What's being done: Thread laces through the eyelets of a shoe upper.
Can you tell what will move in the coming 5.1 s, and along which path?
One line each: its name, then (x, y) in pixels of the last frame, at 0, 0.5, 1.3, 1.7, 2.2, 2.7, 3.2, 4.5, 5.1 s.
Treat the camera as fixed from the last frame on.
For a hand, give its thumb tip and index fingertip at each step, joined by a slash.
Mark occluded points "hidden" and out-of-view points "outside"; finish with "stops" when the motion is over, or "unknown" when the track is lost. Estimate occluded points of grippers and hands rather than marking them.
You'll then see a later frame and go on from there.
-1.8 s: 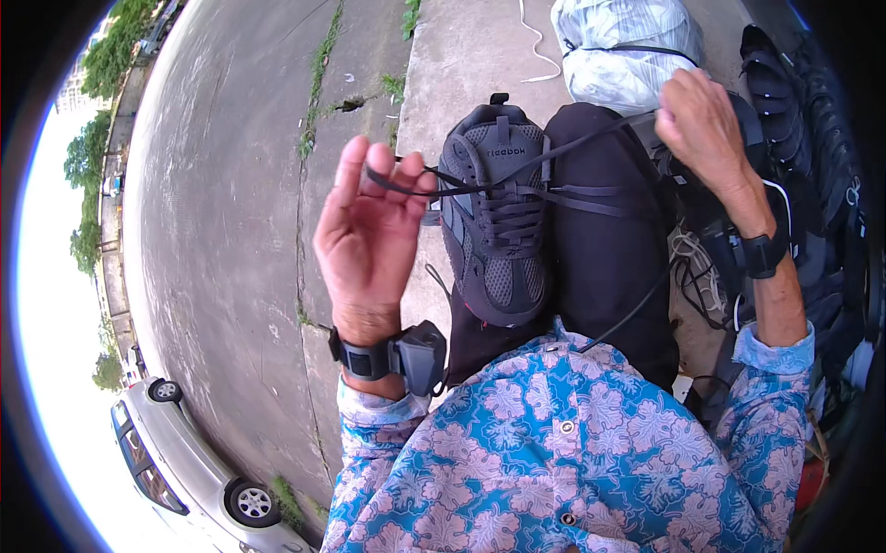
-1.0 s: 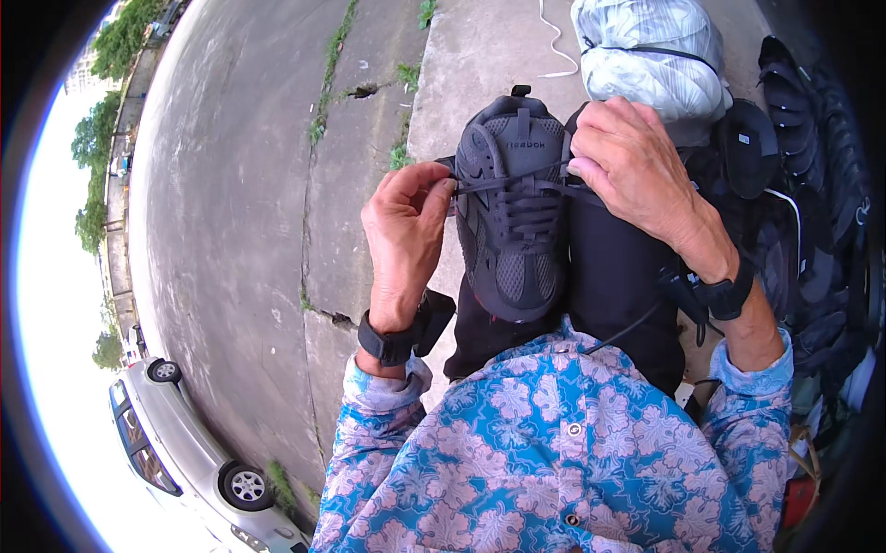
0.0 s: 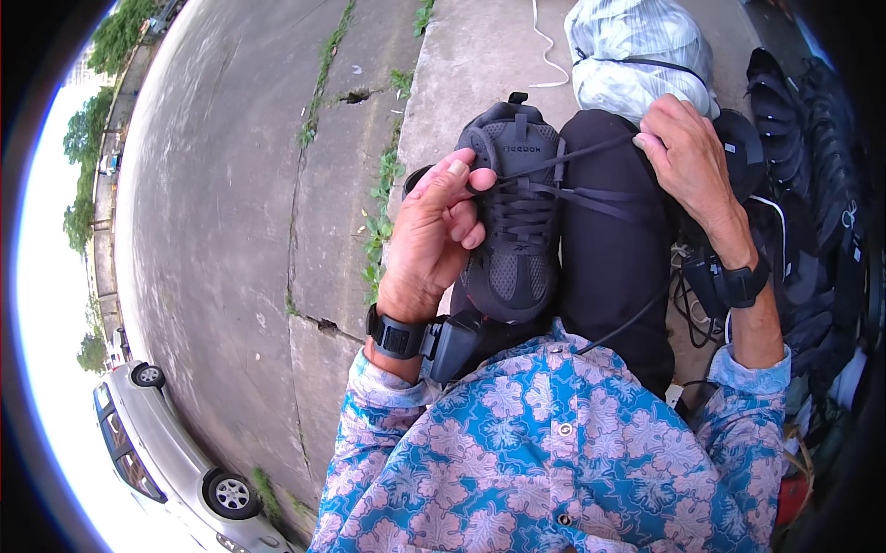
dark gray Reebok shoe upper: (511, 212) (511, 210) (513, 226) (520, 236) (519, 237) (519, 237) (520, 243) (497, 215) (520, 227)
dark gray flat shoelace: (526, 188) (524, 189) (551, 194) (561, 156) (565, 164) (545, 180) (574, 147) (511, 206) (529, 233)
left hand: (455, 164)/(470, 153) (457, 169)/(462, 161) (524, 179)/(523, 189) (543, 168)/(545, 170) (543, 180)/(539, 187) (535, 186)/(531, 190) (546, 192)/(549, 183) (478, 143)/(479, 137) (505, 189)/(489, 163)
right hand: (643, 135)/(651, 131) (637, 135)/(648, 130) (616, 155)/(619, 146) (574, 185)/(580, 177) (580, 185)/(583, 180) (558, 179)/(554, 172) (605, 78)/(581, 95) (549, 179)/(551, 168) (577, 215)/(575, 195)

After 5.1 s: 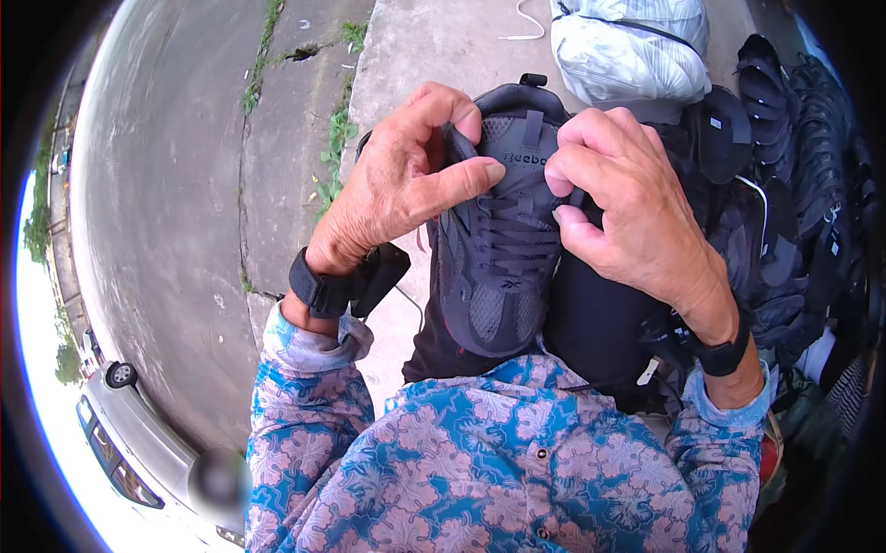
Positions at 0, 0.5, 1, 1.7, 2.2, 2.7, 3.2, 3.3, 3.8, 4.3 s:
dark gray Reebok shoe upper: (504, 221) (482, 256) (472, 236) (488, 223) (494, 230) (486, 234) (491, 225) (480, 220) (486, 207) (485, 217)
dark gray flat shoelace: (515, 228) (498, 259) (485, 229) (506, 205) (523, 184) (585, 190) (530, 169) (508, 174) (498, 169) (499, 186)
left hand: (487, 173)/(466, 140) (468, 184)/(444, 169) (462, 148)/(449, 136) (458, 109)/(452, 105) (542, 107)/(529, 111) (595, 181)/(598, 158) (455, 53)/(495, 71) (324, 85)/(372, 79) (200, 179)/(216, 167) (120, 296)/(126, 283)
right hand: (570, 208)/(573, 188) (549, 244)/(551, 238) (520, 207)/(537, 188) (587, 181)/(586, 169) (569, 135)/(579, 123) (638, 189)/(640, 200) (798, 150)/(786, 135) (794, 179)/(786, 166) (791, 275)/(792, 266) (664, 168)/(650, 157)

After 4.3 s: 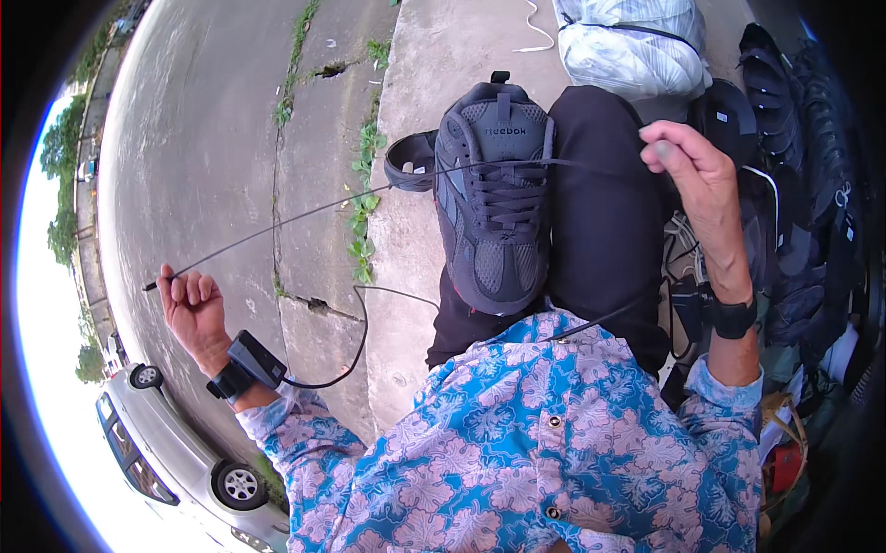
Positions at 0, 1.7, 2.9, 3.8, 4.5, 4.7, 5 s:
dark gray Reebok shoe upper: (496, 196) (482, 197) (489, 217) (481, 195) (482, 197) (477, 195) (487, 193)
dark gray flat shoelace: (507, 169) (490, 186) (601, 132) (488, 176) (471, 164) (469, 156) (496, 162)
left hand: (157, 277)/(164, 265) (437, 156)/(435, 172) (444, 179)/(443, 206) (276, 172)/(291, 170) (248, 167)/(259, 126) (244, 168)/(256, 122) (345, 140)/(376, 109)
right hand: (658, 147)/(646, 139) (545, 159)/(556, 156) (466, 167)/(466, 163) (567, 119)/(563, 105) (509, 124)/(497, 107) (511, 112)/(510, 110) (647, 89)/(652, 87)

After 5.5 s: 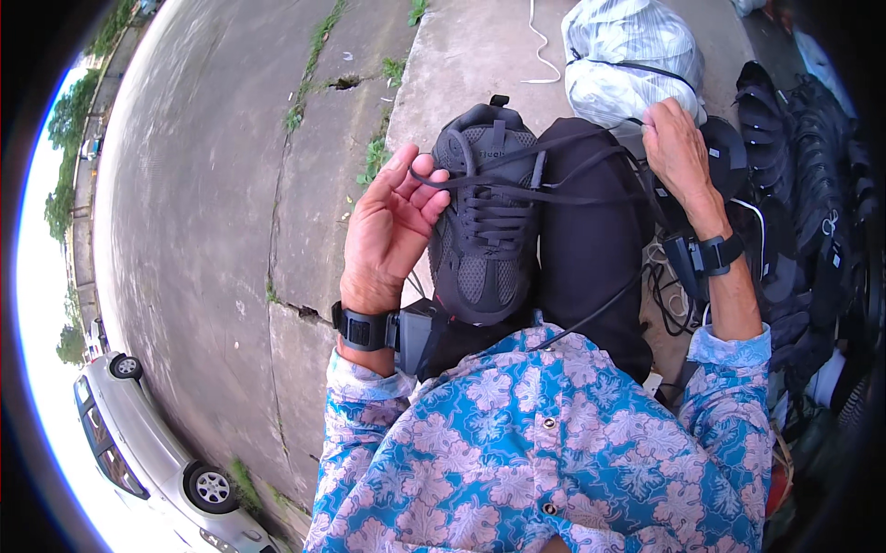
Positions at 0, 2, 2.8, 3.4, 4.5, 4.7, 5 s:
dark gray Reebok shoe upper: (487, 213) (462, 213) (482, 221) (470, 218) (505, 226) (491, 226) (490, 229)
dark gray flat shoelace: (496, 187) (481, 178) (475, 211) (491, 189) (605, 184) (592, 177) (583, 184)
left hand: (388, 163)/(415, 148) (177, 35)/(208, 9) (430, 174)/(429, 180) (369, 112)/(373, 120) (546, 137)/(538, 135) (546, 142)/(529, 133) (550, 147)/(535, 137)
right hand: (649, 126)/(653, 118) (568, 187)/(571, 174) (495, 163)/(499, 160) (537, 139)/(536, 131) (745, 227)/(739, 213) (756, 206)/(747, 191) (767, 204)/(756, 205)

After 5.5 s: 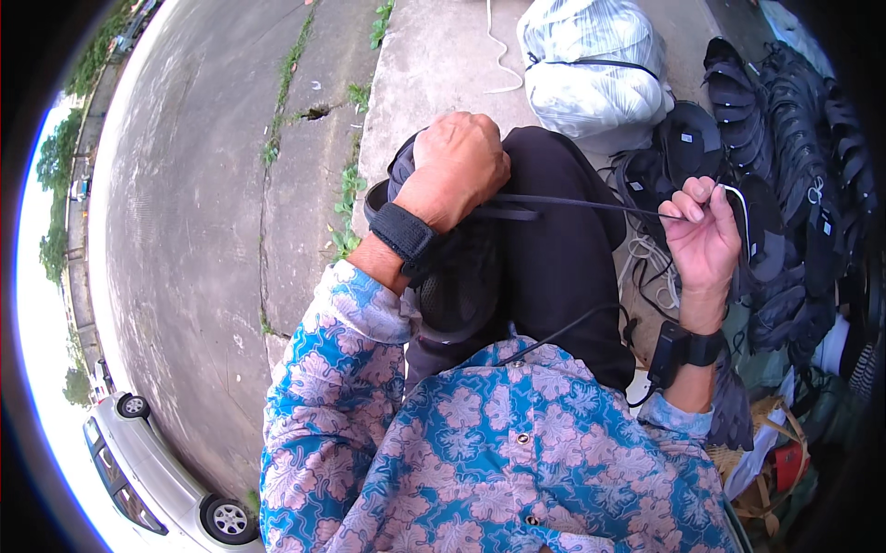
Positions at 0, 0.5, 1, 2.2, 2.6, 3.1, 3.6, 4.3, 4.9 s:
dark gray Reebok shoe upper: (457, 246) (454, 241) (454, 241) (448, 237) (451, 237) (448, 222) (434, 234) (460, 235) (457, 236)
dark gray flat shoelace: (533, 202) (530, 202) (528, 204) (508, 225) (507, 224) (459, 202) (440, 205) (422, 215) (439, 209)
left hand: (496, 150)/(476, 155) (501, 143)/(487, 139) (500, 145)/(497, 131) (495, 157)/(487, 154) (499, 151)/(486, 147) (201, 129)/(209, 115) (203, 203)/(211, 182) (193, 184)/(209, 166) (289, 213)/(303, 195)
right hand: (723, 190)/(714, 197) (705, 182)/(697, 191) (696, 184)/(686, 193) (675, 212)/(667, 218) (669, 211)/(661, 218) (702, 200)/(692, 207) (554, 176)/(550, 173) (533, 181)/(530, 174) (524, 193)/(527, 188)

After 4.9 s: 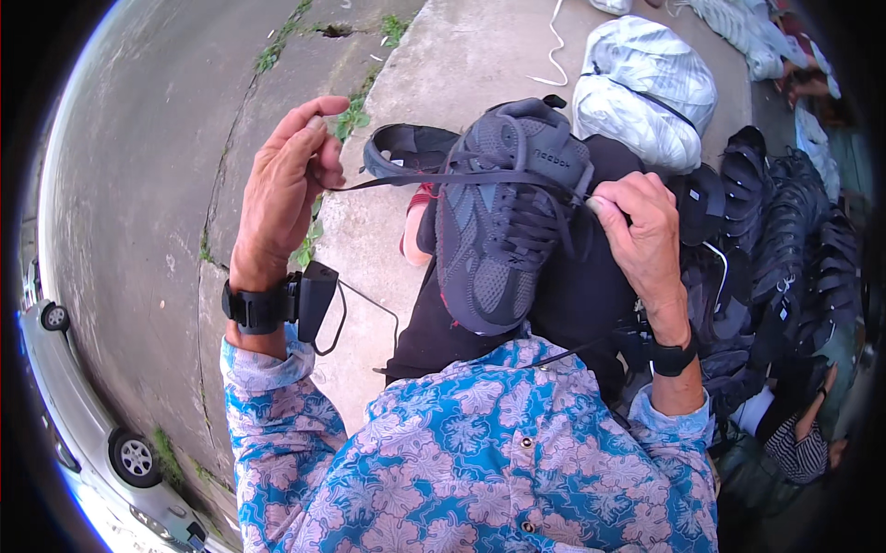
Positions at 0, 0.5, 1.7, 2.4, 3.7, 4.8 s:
dark gray Reebok shoe upper: (508, 217) (512, 214) (515, 214) (518, 218) (510, 214) (518, 241)
dark gray flat shoelace: (519, 187) (529, 192) (528, 195) (539, 207) (535, 187) (576, 210)
left hand: (322, 121)/(345, 105) (326, 89)/(358, 95) (489, 139)/(476, 152) (510, 147)/(483, 152) (500, 131)/(491, 134) (575, 178)/(566, 167)
right hand: (596, 203)/(601, 200) (593, 195)/(602, 200) (594, 192)/(604, 191) (596, 187)/(601, 183) (647, 178)/(652, 170) (590, 194)/(597, 193)

